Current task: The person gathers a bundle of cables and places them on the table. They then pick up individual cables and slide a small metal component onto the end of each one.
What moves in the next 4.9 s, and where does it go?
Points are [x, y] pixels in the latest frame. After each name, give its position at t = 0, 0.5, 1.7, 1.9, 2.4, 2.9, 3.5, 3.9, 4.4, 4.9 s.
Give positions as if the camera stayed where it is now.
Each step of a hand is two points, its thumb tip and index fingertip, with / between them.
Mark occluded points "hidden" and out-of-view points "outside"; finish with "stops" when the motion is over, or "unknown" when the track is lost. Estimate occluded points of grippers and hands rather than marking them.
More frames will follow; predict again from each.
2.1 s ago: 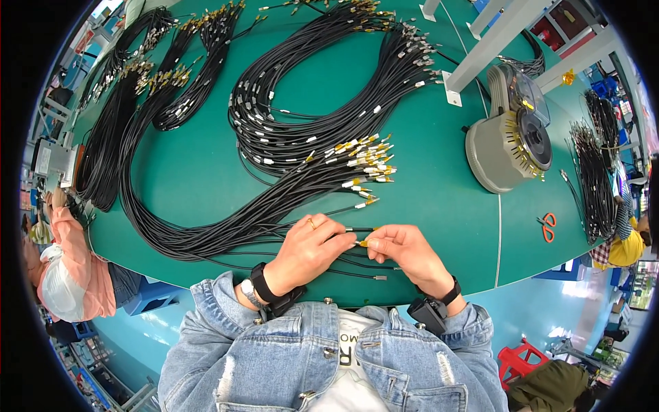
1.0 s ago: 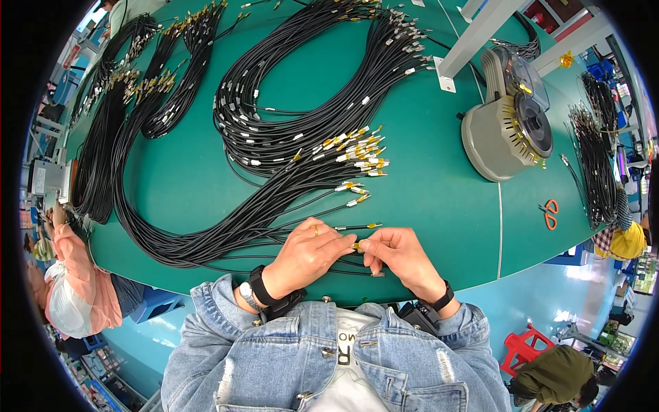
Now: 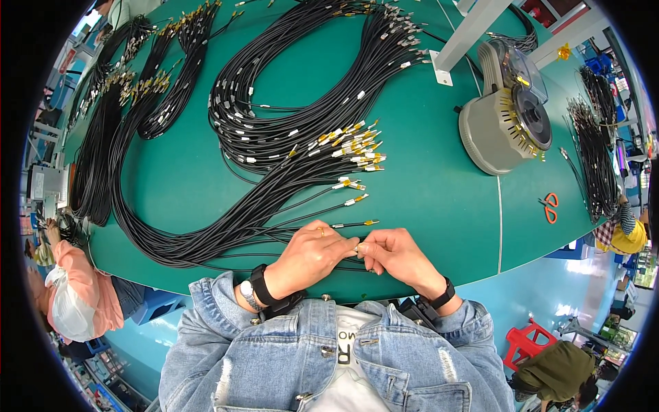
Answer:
black cable with metal connector: [355, 248] [355, 248] hidden hidden [341, 228] stops
black cable with metal connector: [353, 224] [353, 224] [371, 238] [365, 236] [361, 235] [371, 240] [372, 243] stops
left hand: [350, 253]/[355, 245] [351, 254]/[354, 243] [361, 247]/[368, 231] [351, 237]/[358, 220] [337, 239]/[340, 228] [362, 248]/[365, 236] [364, 251]/[365, 240] [366, 251]/[366, 240] [367, 254]/[366, 244] [367, 254]/[368, 246]
right hand: [359, 245]/[363, 260] [365, 242]/[364, 258] [382, 234]/[379, 245] [382, 234]/[380, 245] [383, 234]/[381, 245] [381, 238]/[379, 246] [381, 239]/[380, 248] [380, 239]/[379, 249] [379, 244]/[379, 251] [379, 246]/[378, 252]

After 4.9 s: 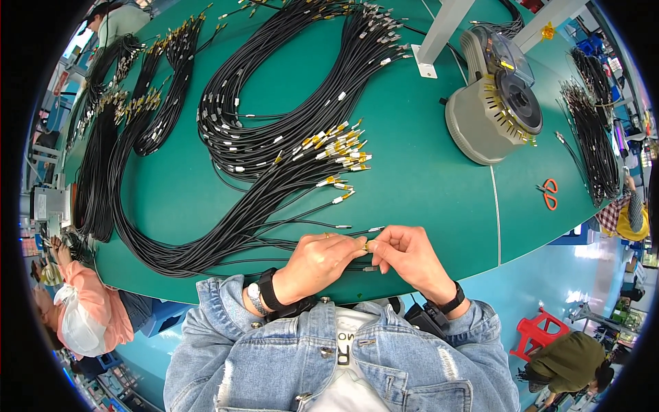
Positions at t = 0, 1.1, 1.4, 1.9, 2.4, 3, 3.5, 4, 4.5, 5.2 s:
black cable with metal connector: [364, 246] [360, 247] [356, 254] [348, 271] [349, 282] [341, 305] [341, 305] [340, 287] stops
left hand: [360, 253]/[359, 245] [353, 253]/[353, 246] [347, 260]/[347, 258] [342, 275]/[345, 273] [341, 287]/[340, 281] [334, 309]/[330, 305] [333, 312]/[332, 305] [332, 296]/[327, 293] [336, 297]/[338, 287] [326, 289]/[335, 279]
right hand: [370, 244]/[371, 251] [372, 245]/[370, 254] [359, 257]/[358, 249] [352, 276]/[352, 268] [350, 288]/[353, 279] [343, 315]/[353, 309] [343, 313]/[352, 310] [357, 286]/[352, 288] [355, 286]/[349, 280] [345, 296]/[348, 282]

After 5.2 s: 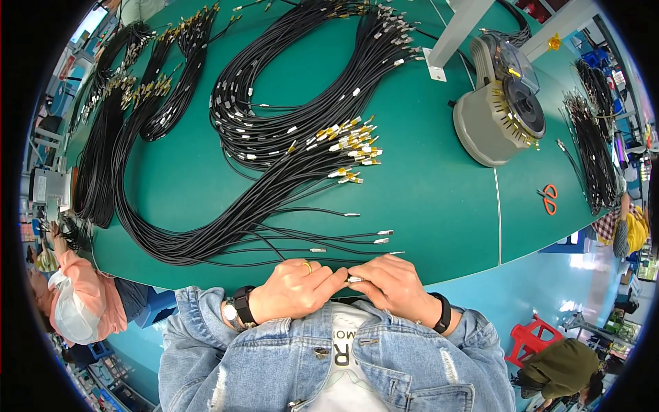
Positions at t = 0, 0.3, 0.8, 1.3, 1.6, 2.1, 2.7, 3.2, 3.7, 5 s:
black cable with metal connector: [350, 279] [358, 288] [361, 293] [361, 282] [357, 277] [358, 290] [340, 274] [337, 279] [353, 279] [353, 294]
left hand: [332, 283]/[341, 273] [343, 291]/[335, 288] [340, 306]/[339, 297] [344, 293]/[340, 285] [352, 286]/[340, 279] [346, 300]/[337, 293] [332, 281]/[328, 279] [331, 288]/[332, 273] [341, 286]/[346, 273] [352, 297]/[347, 305]
right hand: [351, 290]/[354, 276] [351, 299]/[365, 290] [356, 298]/[371, 295] [361, 286]/[366, 283] [360, 283]/[363, 283] [361, 291]/[372, 293] [354, 265]/[351, 285] [348, 273]/[353, 292] [362, 280]/[359, 291] [356, 298]/[366, 299]

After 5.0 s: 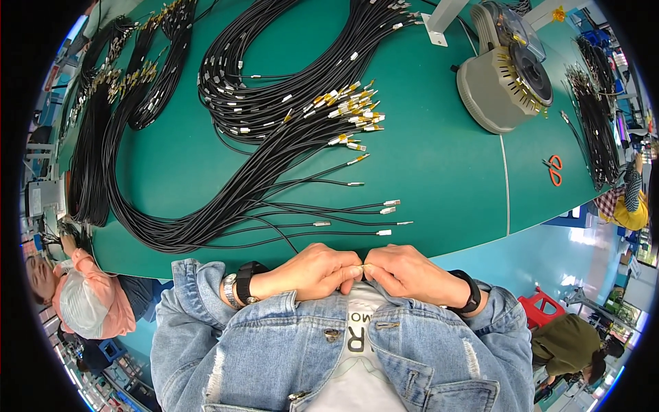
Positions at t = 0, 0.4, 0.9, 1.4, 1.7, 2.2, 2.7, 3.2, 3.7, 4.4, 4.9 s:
black cable with metal connector: [352, 162] [352, 162] [352, 162] [362, 178] [362, 190] [369, 205] [370, 207] [371, 207] [374, 212] [377, 221] [379, 224]
left hand: [361, 271]/[356, 280] [357, 262]/[355, 269] [335, 218]/[335, 199] [314, 194]/[311, 188] [324, 199]/[323, 190] [361, 213]/[361, 201] [362, 214]/[364, 202] [364, 215]/[364, 205] [366, 219]/[368, 209] [366, 227]/[369, 213] [369, 233]/[372, 219]
right hand: [366, 272]/[375, 273] [374, 254]/[375, 267] [411, 224]/[409, 235] [382, 171]/[377, 164] [382, 192]/[374, 192] [386, 198]/[379, 217] [384, 197]/[377, 218] [384, 196]/[377, 218] [382, 205]/[383, 223] [388, 218]/[386, 238] [386, 225]/[387, 241]

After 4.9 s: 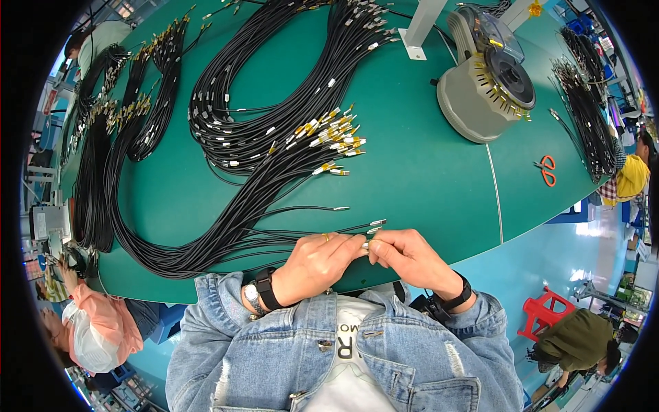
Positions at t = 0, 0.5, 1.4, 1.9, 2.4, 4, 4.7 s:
black cable with metal connector: [319, 171] [319, 175] [346, 229] [349, 235] [350, 236] [344, 291] [344, 295]
left hand: [357, 253]/[358, 241] [303, 195]/[300, 186] [341, 235]/[337, 226] [345, 245]/[341, 235] [345, 243]/[342, 236] [335, 296]/[333, 290] [333, 304]/[332, 295]
right hand: [372, 246]/[375, 260] [364, 202]/[365, 201] [360, 220]/[360, 236] [358, 226]/[361, 242] [358, 228]/[359, 244] [348, 299]/[357, 295] [350, 303]/[354, 302]

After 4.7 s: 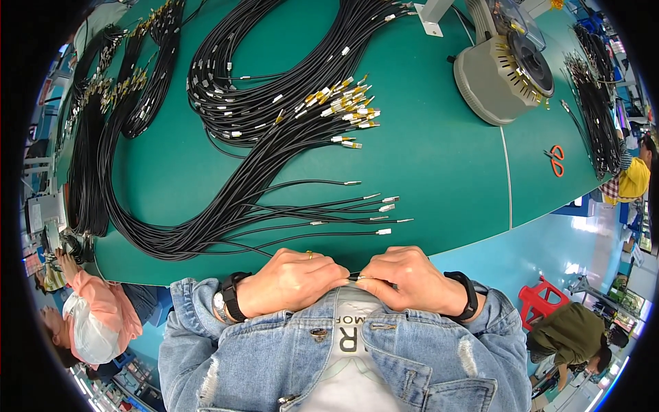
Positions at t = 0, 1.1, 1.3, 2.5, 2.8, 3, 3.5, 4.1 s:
black cable with metal connector: [354, 276] [359, 257] [358, 258] hidden hidden hidden hidden hidden
black cable with metal connector: [338, 138] [338, 138] [338, 138] [338, 140] [334, 163] [345, 193] [365, 214] [366, 217]
left hand: [342, 285]/[341, 277] [341, 265]/[339, 261] [342, 267]/[337, 262] [304, 197]/[305, 179] [312, 174]/[313, 160] [331, 196]/[333, 184] [357, 221]/[359, 208] [362, 225]/[360, 213]
right hand: [360, 285]/[364, 284] [365, 270]/[362, 249] [356, 268]/[357, 253] [352, 147]/[350, 135] [355, 166]/[355, 157] [359, 191]/[358, 193] [379, 203]/[377, 228] [379, 205]/[378, 235]

